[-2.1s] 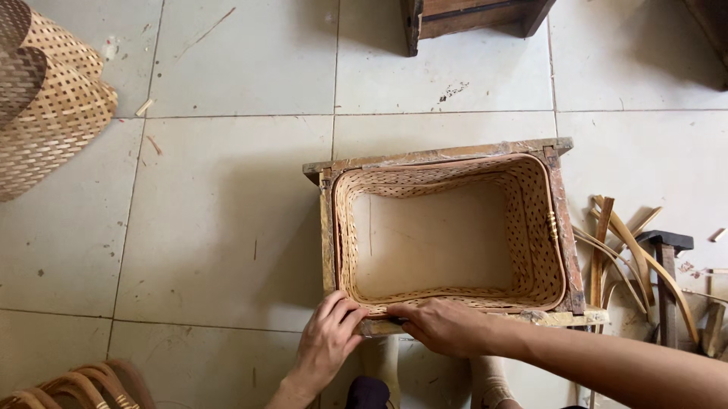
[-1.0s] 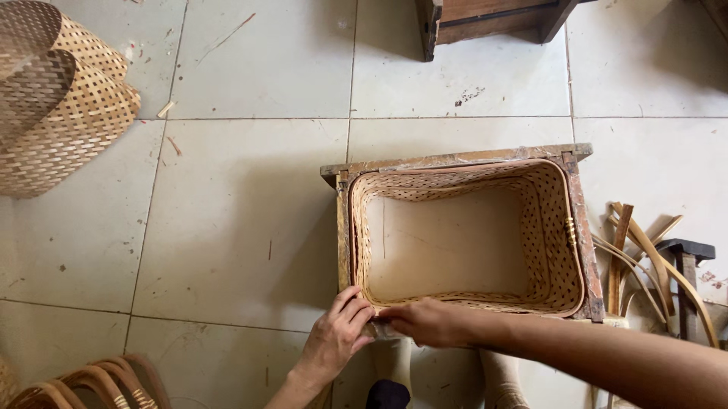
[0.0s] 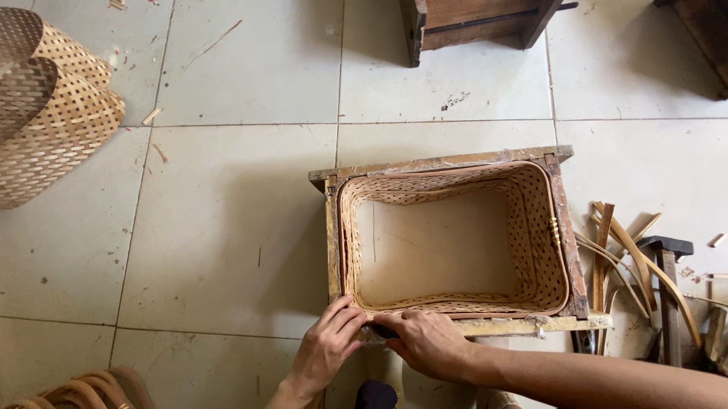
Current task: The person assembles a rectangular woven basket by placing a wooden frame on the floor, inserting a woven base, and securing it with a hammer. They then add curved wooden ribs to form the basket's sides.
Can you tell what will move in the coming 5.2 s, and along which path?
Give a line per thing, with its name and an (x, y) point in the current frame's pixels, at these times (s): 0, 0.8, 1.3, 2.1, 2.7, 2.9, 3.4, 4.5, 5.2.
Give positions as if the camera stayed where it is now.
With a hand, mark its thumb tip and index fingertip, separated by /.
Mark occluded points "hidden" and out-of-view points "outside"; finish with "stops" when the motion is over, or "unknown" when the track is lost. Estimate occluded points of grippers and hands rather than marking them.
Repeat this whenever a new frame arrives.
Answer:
knife with wooden handle: (387, 332) (510, 266) (376, 108) (352, 96) (574, 344) stops
thin bamboo rim hoop: hidden hidden hidden hidden hidden hidden outside (475, 217) (471, 225)
left hand: (357, 346)/(362, 317) (356, 252)/(331, 218) (346, 202)/(323, 183) (345, 202)/(321, 185) unknown
right hand: (386, 344)/(378, 317) (408, 273)/(422, 276) (347, 170)/(341, 169) (347, 154)/(345, 146) (617, 302)/(619, 293) outside outside (483, 305)/(452, 298) (474, 317)/(450, 307)

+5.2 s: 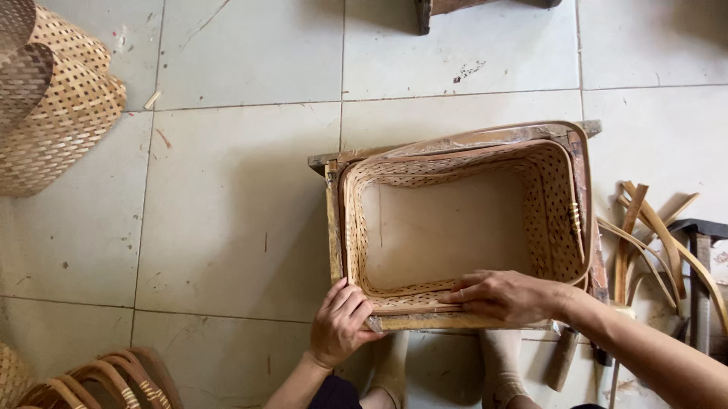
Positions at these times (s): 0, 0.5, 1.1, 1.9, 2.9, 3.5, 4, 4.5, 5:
thin bamboo rim hoop: (466, 216) (452, 214) (448, 214) (444, 222) (456, 225) (452, 225) (451, 229) stops
left hand: (390, 334)/(368, 306) (389, 330)/(365, 303) (392, 324)/(367, 299) (391, 328)/(363, 303) (389, 332)/(368, 300) (391, 329)/(366, 303) (390, 332)/(366, 307) (386, 338)/(362, 309) (427, 292)/(415, 240)
right hand: (465, 311)/(442, 299) (575, 159)/(578, 163) (573, 169)/(576, 167) (566, 316)/(544, 283) (438, 305)/(437, 305) (442, 315)/(440, 306) (547, 337)/(526, 283) (519, 218)/(496, 200) (443, 175)/(441, 166)

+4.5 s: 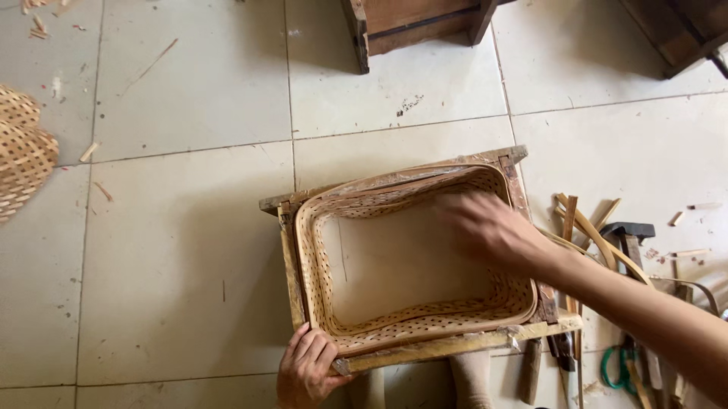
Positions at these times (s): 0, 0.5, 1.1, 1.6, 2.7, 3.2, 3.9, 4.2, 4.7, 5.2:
left hand: (359, 376)/(332, 348) (393, 324)/(376, 274) (383, 210)/(398, 191) (397, 217)/(401, 210) (372, 211)/(378, 195) (302, 261)/(286, 247) (312, 252)/(292, 238) (413, 209)/(385, 152) (424, 200)/(391, 164) (425, 200)/(392, 166)
right hand: (471, 239)/(448, 224) (396, 206)/(394, 197) (508, 238)/(532, 219) (519, 227)/(515, 227) (395, 219)/(392, 199) (391, 229)/(389, 220) (391, 204)/(388, 198) (391, 310)/(397, 298) (387, 339)/(397, 325) (384, 329)/(398, 314)

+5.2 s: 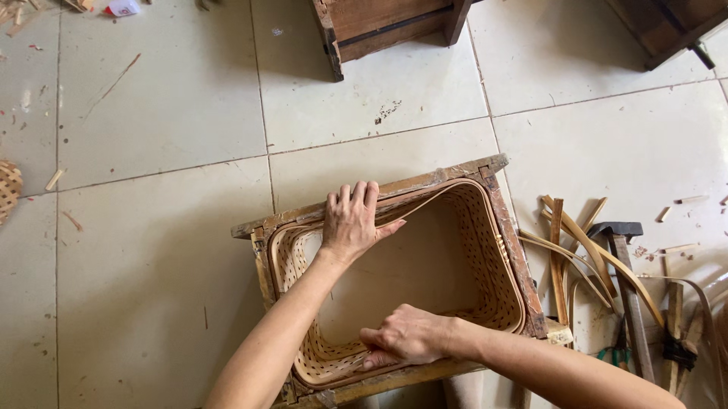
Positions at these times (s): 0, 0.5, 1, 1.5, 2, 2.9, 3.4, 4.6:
wooden frame holding a woven basket: (395, 284) (395, 284) (395, 284) (395, 284) (395, 284) (395, 284) (398, 287) (303, 228)
thin bamboo rim hoop: (398, 281) (397, 282) (398, 286) (398, 278) (399, 282) (387, 284) (398, 284) (352, 297)
left hand: (405, 223)/(369, 188) (404, 220)/(370, 191) (400, 220)/(370, 196) (397, 221)/(366, 196) (400, 216)/(369, 194) (398, 303)/(386, 273) (431, 376)/(423, 341) (374, 362)/(382, 318)
right hand: (366, 366)/(382, 345) (366, 363)/(379, 345) (365, 371)/(376, 351) (368, 363)/(371, 351) (365, 372)/(378, 354) (489, 334)/(482, 322) (514, 326)/(516, 314) (549, 334)/(556, 326)

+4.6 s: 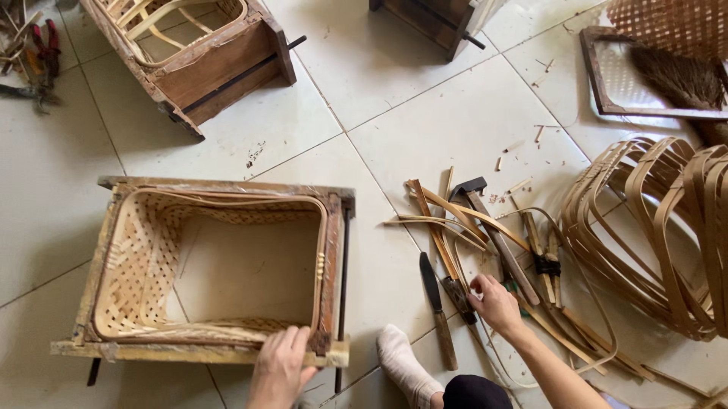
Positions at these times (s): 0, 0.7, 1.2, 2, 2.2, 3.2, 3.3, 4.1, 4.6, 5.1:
wooden frame holding a woven basket: (216, 270) (280, 320) (260, 312) stops
curved bamboo rib strip: (449, 229) (471, 255) (301, 251) (294, 269) (306, 272) (272, 253) stops
curved bamboo rib strip: (483, 217) (483, 217) (483, 217) (483, 217) (483, 217) (483, 217) (471, 207) (448, 215) (246, 304) (256, 302)
left hand: (314, 373)/(309, 328) (370, 361)/(368, 343) (352, 320)/(338, 281) (323, 278)/(326, 280) (328, 279)/(327, 285) (359, 360)/(359, 341) (361, 391)/(363, 362) (361, 369)/(361, 347) (329, 320)/(335, 309) (325, 317)/(325, 313)
right hand: (471, 296)/(475, 287) (536, 310)/(538, 296) (211, 225)/(222, 214) (236, 240)/(227, 229) (249, 246)/(245, 237) (432, 183)/(432, 181) (446, 194)/(447, 186) (435, 202)/(433, 197) (156, 263)/(182, 263) (196, 281)/(200, 265)

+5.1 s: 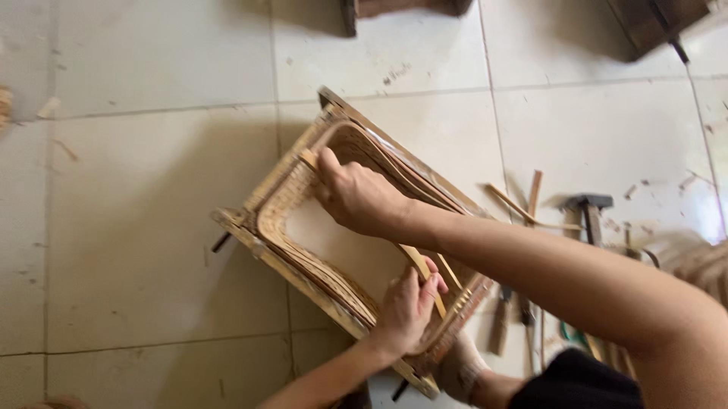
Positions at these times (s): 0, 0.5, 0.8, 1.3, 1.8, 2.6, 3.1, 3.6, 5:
wooden frame holding a woven basket: (364, 241) (364, 241) (364, 241) (364, 241) (372, 222) (403, 235) (402, 239) (403, 240) (402, 230)
curved bamboo rib strip: (398, 239) (388, 239) (394, 244) (392, 219) stops
hammer with wooden handle: (594, 233) (594, 233) (594, 233) (594, 233) (594, 233) (634, 245) (606, 321) (537, 239) (354, 318)
left hand: (435, 278)/(434, 274) (422, 261)/(423, 259) (420, 257)/(420, 255) (359, 332)/(371, 285) (342, 316)/(377, 270) (415, 320)/(409, 274) (424, 316)/(412, 276) (423, 319)/(414, 281) (420, 308)/(411, 274)
right hand: (324, 188)/(332, 174) (334, 199)/(329, 184) (331, 199)/(326, 190) (512, 252)/(515, 231) (459, 269)/(450, 264) (604, 236)/(610, 234) (543, 307)/(550, 278) (500, 225)/(496, 196) (367, 296)/(317, 262)

